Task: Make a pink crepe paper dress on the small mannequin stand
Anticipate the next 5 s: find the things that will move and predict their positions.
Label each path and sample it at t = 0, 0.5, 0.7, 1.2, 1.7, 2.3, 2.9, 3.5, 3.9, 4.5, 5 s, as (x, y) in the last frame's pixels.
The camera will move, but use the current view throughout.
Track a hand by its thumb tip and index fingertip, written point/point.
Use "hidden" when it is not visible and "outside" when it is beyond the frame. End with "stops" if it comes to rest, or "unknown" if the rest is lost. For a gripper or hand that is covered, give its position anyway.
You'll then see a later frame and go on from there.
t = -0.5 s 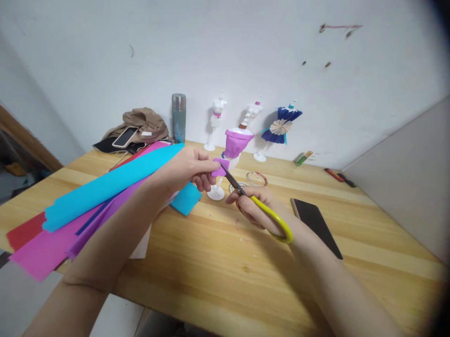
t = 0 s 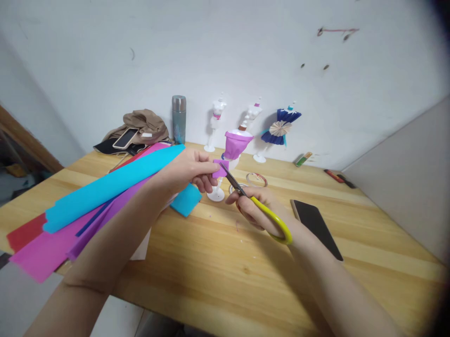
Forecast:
left hand: (221, 169)/(216, 178) (224, 176)/(220, 183) (224, 170)/(220, 178) (223, 175)/(221, 184) (225, 176)/(222, 186) (223, 175)/(221, 185) (221, 176)/(219, 185) (222, 174)/(219, 184) (224, 175)/(221, 186) (225, 174)/(223, 183) (226, 175)/(224, 183)

